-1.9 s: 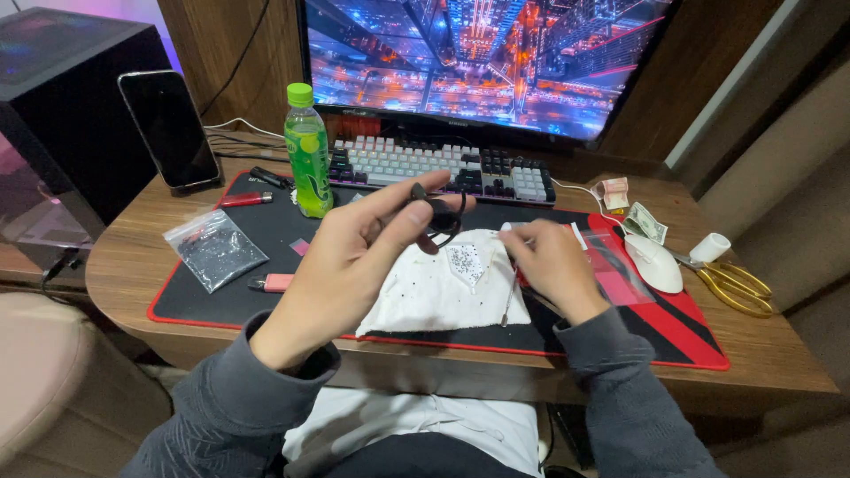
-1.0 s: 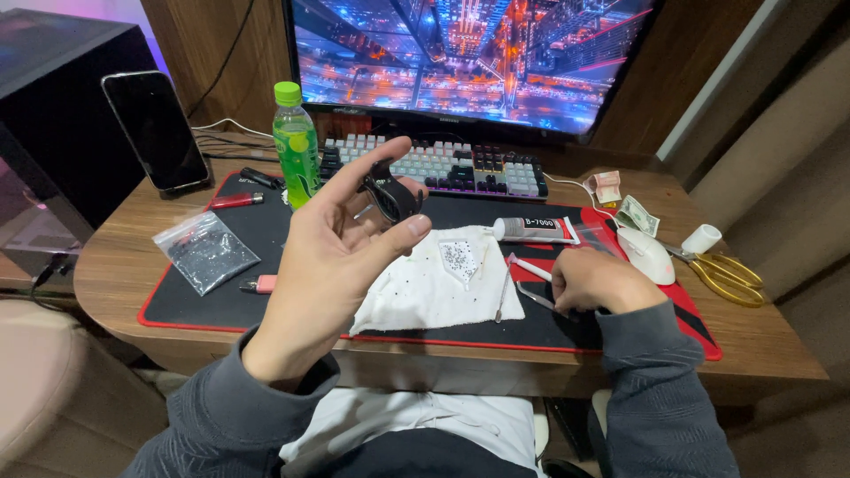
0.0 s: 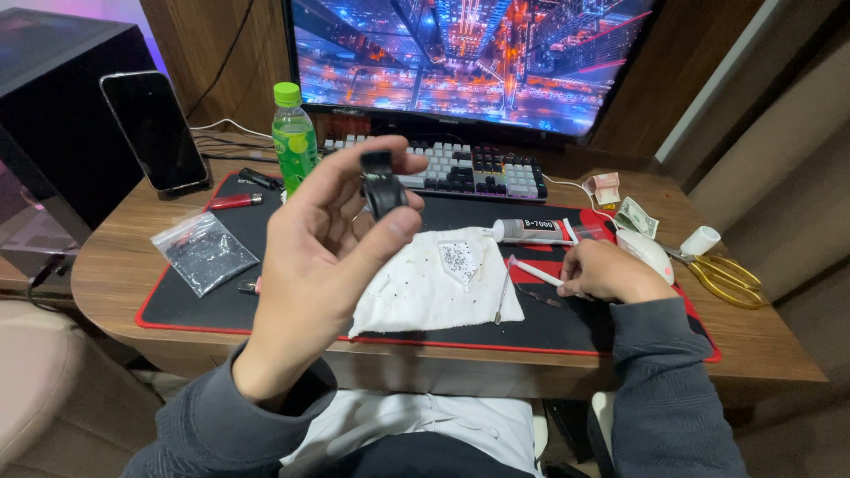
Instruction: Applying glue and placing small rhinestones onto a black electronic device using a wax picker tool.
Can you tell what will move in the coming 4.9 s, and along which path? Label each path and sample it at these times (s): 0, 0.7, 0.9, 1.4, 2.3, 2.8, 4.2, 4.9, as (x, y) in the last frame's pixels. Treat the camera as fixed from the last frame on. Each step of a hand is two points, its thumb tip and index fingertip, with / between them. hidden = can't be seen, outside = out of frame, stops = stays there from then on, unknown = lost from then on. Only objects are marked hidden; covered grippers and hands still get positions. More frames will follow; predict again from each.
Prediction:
black ring-shaped device: (382, 186) (429, 226) (435, 231) (441, 237) (443, 241) stops
white wax picker pen: (542, 275) (533, 214) (515, 225) (504, 229) (494, 238) stops
left hand: (411, 215)/(400, 147) (460, 262)/(442, 182) (465, 266)/(450, 187) (470, 271)/(458, 194) (469, 274)/(459, 197) (472, 274)/(461, 200) stops
right hand: (562, 294)/(568, 292) (489, 231)/(497, 233) (482, 239)/(482, 244) (473, 243)/(475, 251) (471, 253)/(468, 257) (471, 255)/(467, 258) (472, 248)/(471, 254) (471, 246)/(473, 261)

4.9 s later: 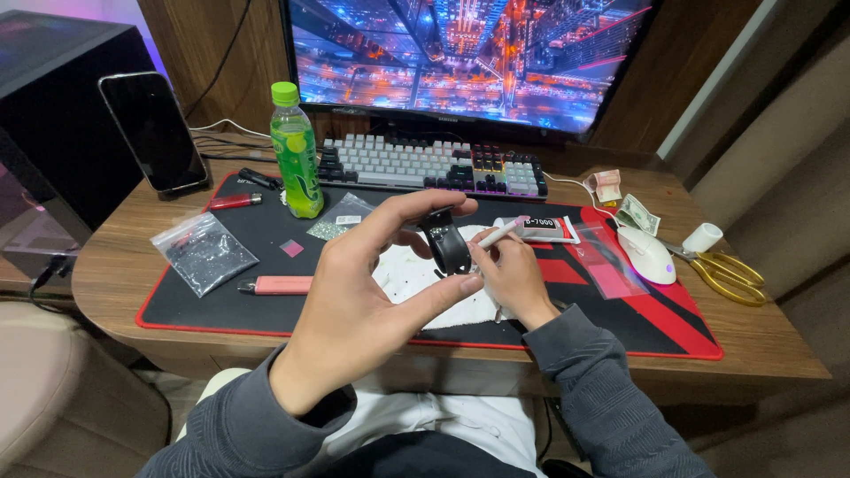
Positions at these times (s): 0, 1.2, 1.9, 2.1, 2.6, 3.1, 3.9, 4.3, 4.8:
black ring-shaped device: (446, 243) (448, 245) (451, 248) (463, 259) (488, 295) (496, 316) (498, 323) stops
white wax picker pen: (498, 235) (504, 229) (561, 196) (588, 190) (698, 274) (686, 319) (683, 334) stops
left hand: (472, 276)/(463, 202) (475, 278)/(465, 202) (476, 281)/(467, 211) (493, 293)/(481, 220) (524, 340)/(505, 244) (532, 364)/(508, 263) (530, 369)/(514, 273) stops
right hand: (472, 244)/(474, 259) (473, 239)/(472, 250) (550, 179)/(541, 201) (577, 180)/(555, 206) (618, 273)/(589, 265) (578, 311)/(565, 302) (569, 317)/(561, 308) (566, 318)/(558, 308) (572, 321)/(565, 309)

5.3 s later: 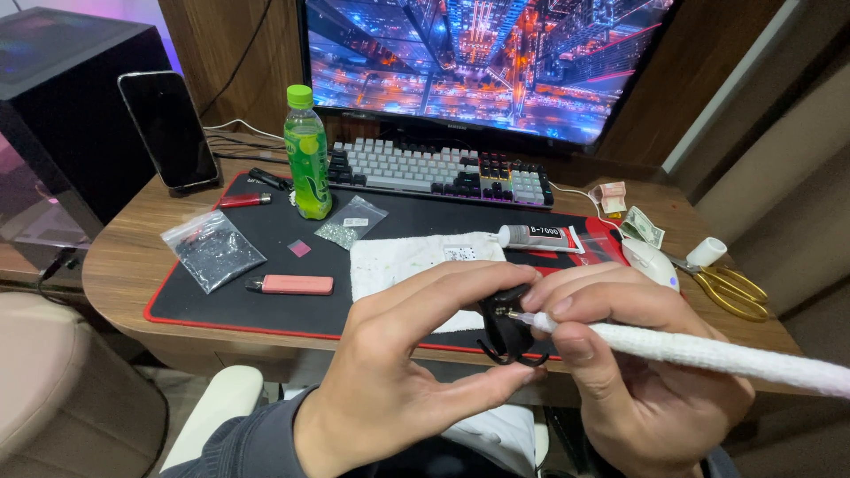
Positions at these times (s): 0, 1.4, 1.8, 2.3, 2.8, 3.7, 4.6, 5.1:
black ring-shaped device: (506, 325) (506, 333) (426, 309) (414, 320) (411, 261) (440, 233) (511, 356) (525, 359)
white wax picker pen: (684, 351) (711, 286) (662, 258) (606, 254) (562, 228) hidden (421, 292) (421, 292)
black tweezers: hidden hidden hidden hidden hidden (531, 296) (698, 374) (698, 320)
left hand: (537, 367)/(527, 280) (541, 397)/(537, 276) (495, 319)/(474, 288) (499, 304)/(500, 306) (470, 252)/(472, 236) (467, 265)/(460, 180) (540, 440)/(547, 301) (524, 433)/(557, 301)
right hand: (573, 326)/(564, 313) (656, 292)/(618, 288) (618, 264)/(589, 277) (560, 263)/(540, 279) (504, 242)/(491, 242) (541, 311)/(545, 298) (836, 418)/(763, 361) (702, 332)/(726, 294)

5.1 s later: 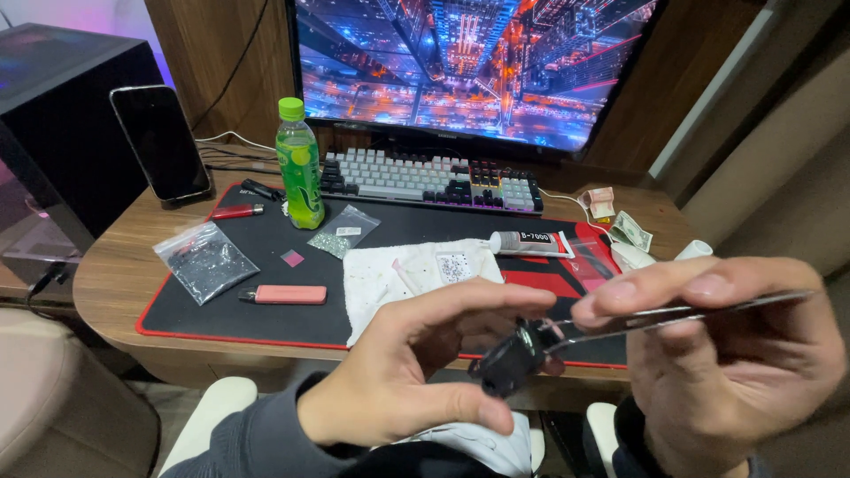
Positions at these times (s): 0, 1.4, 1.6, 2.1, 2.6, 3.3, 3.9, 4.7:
black ring-shaped device: (514, 358) (438, 422) (435, 423) (436, 429) (439, 432) (416, 403) (399, 364) (395, 361)
black tweezers: (677, 316) (509, 411) (505, 415) (504, 425) (507, 435) (515, 372) (533, 316) (556, 336)
left hand: (513, 430)/(543, 302) (461, 471)/(446, 387) (461, 470)/(444, 386) (463, 474)/(446, 394) outside/(448, 399) (443, 445)/(422, 372) (418, 384)/(404, 339) (415, 380)/(396, 342)
right hand: (680, 328)/(703, 291) (519, 425)/(532, 413) (513, 428)/(518, 418) (514, 437)/(514, 428) (516, 446)/(519, 436) (535, 369)/(543, 362) (528, 315)/(535, 309) (548, 339)/(553, 327)

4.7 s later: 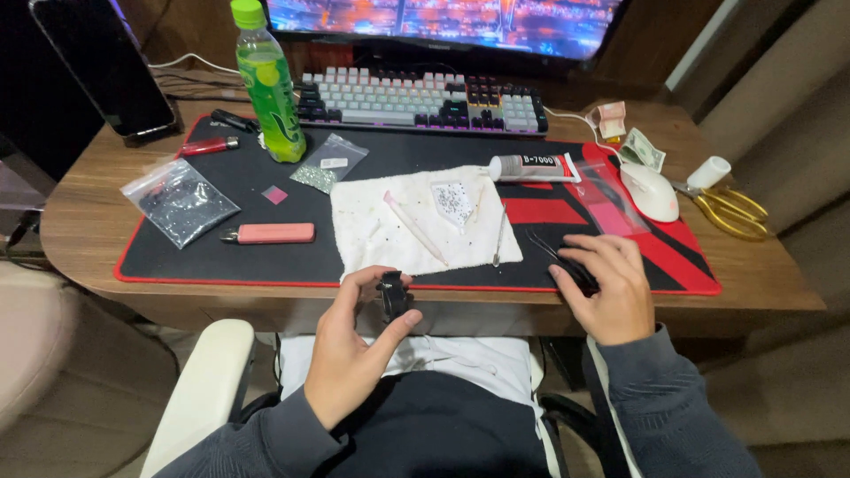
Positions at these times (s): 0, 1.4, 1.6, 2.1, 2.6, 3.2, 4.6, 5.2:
black ring-shaped device: (393, 296) (469, 295) (470, 282) (482, 346) (484, 351) (477, 347) (471, 344) (470, 322)
left hand: (415, 313)/(393, 276) (509, 333)/(457, 264) (515, 315)/(454, 259) (463, 359)/(446, 323) (472, 373)/(445, 335) (466, 366)/(440, 334) (457, 358)/(451, 316) (450, 345)/(452, 289)
right hand: (554, 266)/(560, 253) (470, 348)/(497, 289) (474, 306)/(490, 289) (484, 363)/(497, 325) (494, 367)/(492, 329) (484, 358)/(480, 325) (486, 356)/(476, 319) (473, 334)/(479, 307)

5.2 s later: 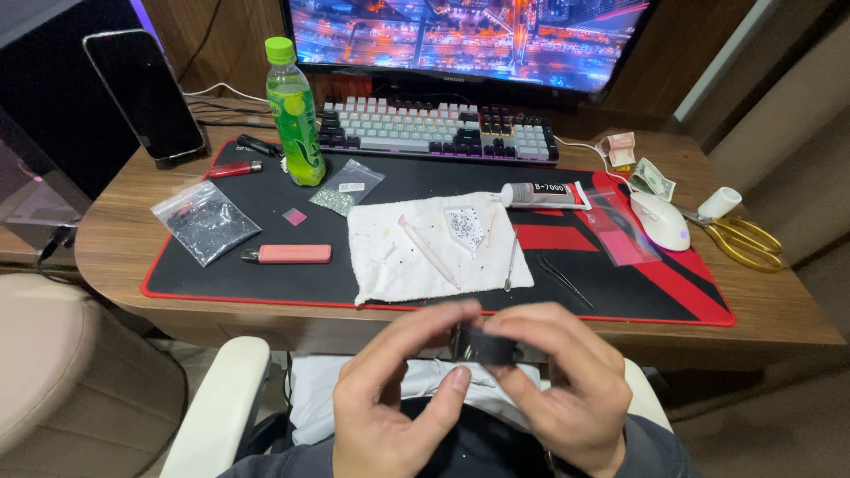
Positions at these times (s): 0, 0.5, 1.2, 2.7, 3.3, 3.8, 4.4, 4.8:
black ring-shaped device: (483, 345) (465, 263) (395, 270) (387, 252) (373, 255) (384, 253) (401, 250) (409, 250)
white cloth: (436, 247) (436, 247) (420, 237) (413, 227) (423, 230) (422, 230) (423, 226) (372, 251)
left hand: (464, 367)/(467, 312) (353, 212)/(344, 224) (371, 290)/(357, 289) (373, 284)/(369, 271) (377, 281)/(373, 278) (375, 276)/(370, 277) (374, 280)/(367, 279) (365, 275)/(365, 277)
right hand: (486, 357)/(492, 331) (466, 273)/(464, 254) (400, 281)/(397, 262) (382, 258)/(383, 246) (372, 261)/(375, 249) (378, 259)/(385, 252) (397, 253)/(397, 244) (417, 247)/(403, 223)

